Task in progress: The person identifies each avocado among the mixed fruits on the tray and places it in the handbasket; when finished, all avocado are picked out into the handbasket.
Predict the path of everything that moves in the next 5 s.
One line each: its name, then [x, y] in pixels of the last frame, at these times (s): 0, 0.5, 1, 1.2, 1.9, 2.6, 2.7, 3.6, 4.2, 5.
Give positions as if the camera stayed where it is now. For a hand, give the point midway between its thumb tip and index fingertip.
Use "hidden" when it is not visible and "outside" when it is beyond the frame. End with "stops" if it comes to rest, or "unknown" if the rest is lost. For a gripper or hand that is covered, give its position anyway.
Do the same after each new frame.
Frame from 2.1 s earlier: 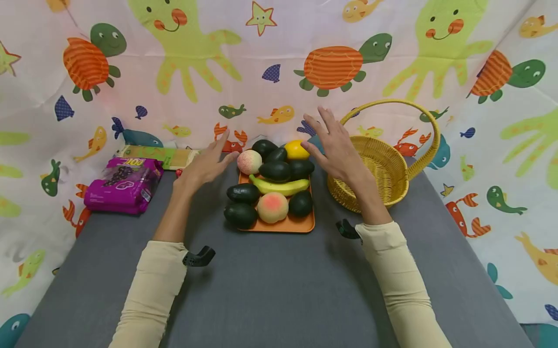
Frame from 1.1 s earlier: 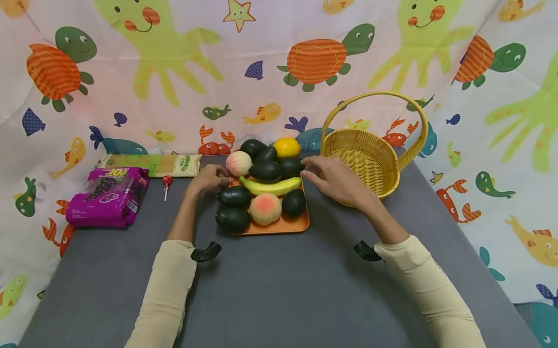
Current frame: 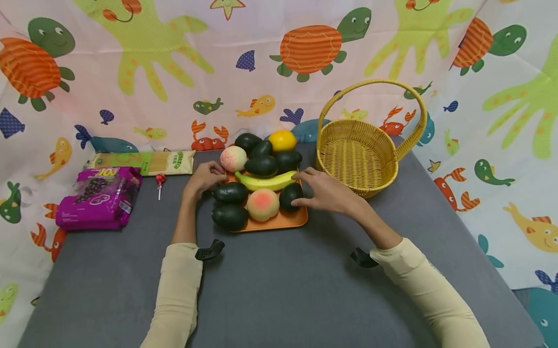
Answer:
dark green avocado: [290, 198] [290, 199] [290, 198] [290, 198] [302, 183] [340, 144] [340, 140] [334, 143] stops
right hand: [294, 192] [289, 197] [289, 193] [290, 193] [303, 180] [339, 140] [339, 137] [337, 140] [330, 178] [314, 180]

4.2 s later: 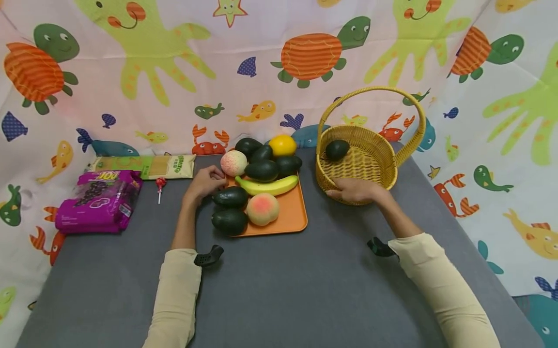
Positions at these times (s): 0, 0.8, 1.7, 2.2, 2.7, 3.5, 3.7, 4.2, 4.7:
dark green avocado: [229, 221] [229, 221] [229, 221] [229, 221] [224, 223] [229, 201] [237, 192] [260, 168] [321, 139]
right hand: [330, 182] [314, 184] [240, 153] [214, 206] [220, 223] [219, 194] [227, 182] [256, 159] [318, 140]

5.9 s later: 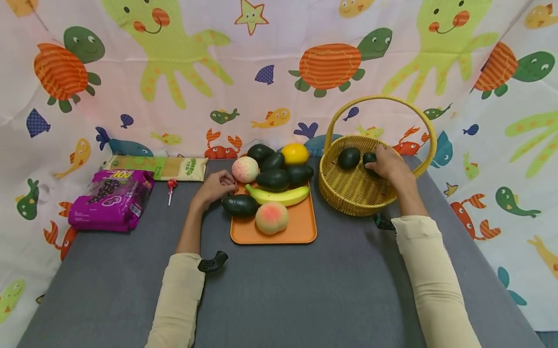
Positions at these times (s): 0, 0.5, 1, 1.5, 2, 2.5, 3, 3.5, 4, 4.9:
dark green avocado: [240, 205] [240, 205] [240, 205] [240, 205] [240, 205] [240, 205] [235, 205] [235, 205] [235, 205] [248, 180]
right hand: [371, 160] [363, 151] [339, 152] [296, 163] [252, 185] [236, 199] [234, 206] [232, 207] [232, 207] [244, 181]

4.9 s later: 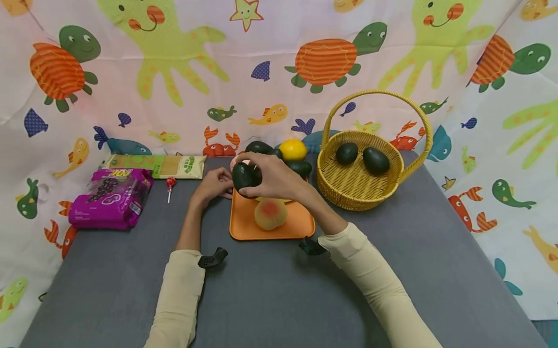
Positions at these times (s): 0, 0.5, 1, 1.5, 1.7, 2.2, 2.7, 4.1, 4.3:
dark green avocado: [245, 177] [269, 161] [318, 138] [344, 142] [345, 147] [336, 162] [336, 163] hidden [338, 164]
right hand: [241, 177] [265, 160] [315, 135] [340, 139] [342, 145] [338, 160] [339, 156] [299, 157] [288, 164]

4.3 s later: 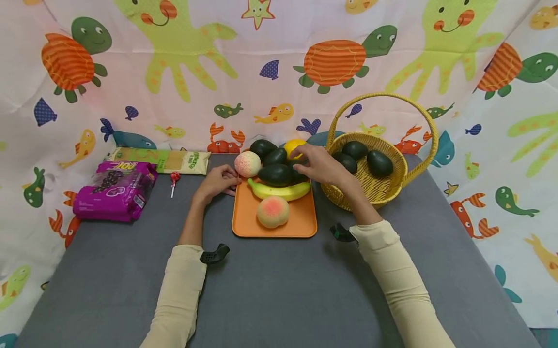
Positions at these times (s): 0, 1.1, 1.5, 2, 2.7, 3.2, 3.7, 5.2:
dark green avocado: [276, 174] [270, 173] [270, 168] [274, 162] [292, 151] [330, 141] [368, 139] [366, 166]
right hand: [293, 163] [270, 175] [267, 169] [271, 165] [288, 152] [326, 142] [363, 141] [361, 163]

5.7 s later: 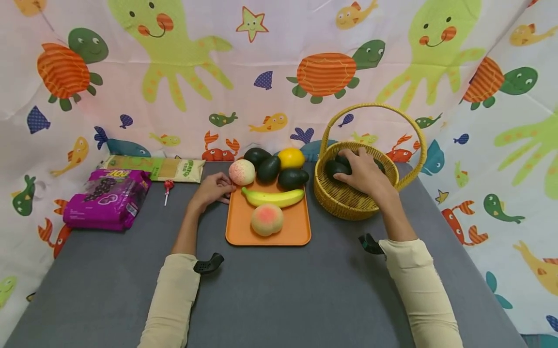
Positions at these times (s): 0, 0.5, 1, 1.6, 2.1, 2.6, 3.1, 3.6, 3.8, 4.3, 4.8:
dark green avocado: [293, 179] [293, 179] [293, 179] [293, 179] [287, 179] [287, 179] [287, 169] [299, 162] [307, 159] [329, 165] [331, 186]
right hand: [338, 166] [322, 167] [299, 166] [290, 170] [291, 177] [292, 178] [284, 171] [299, 164] [307, 160] [329, 163] [328, 180]

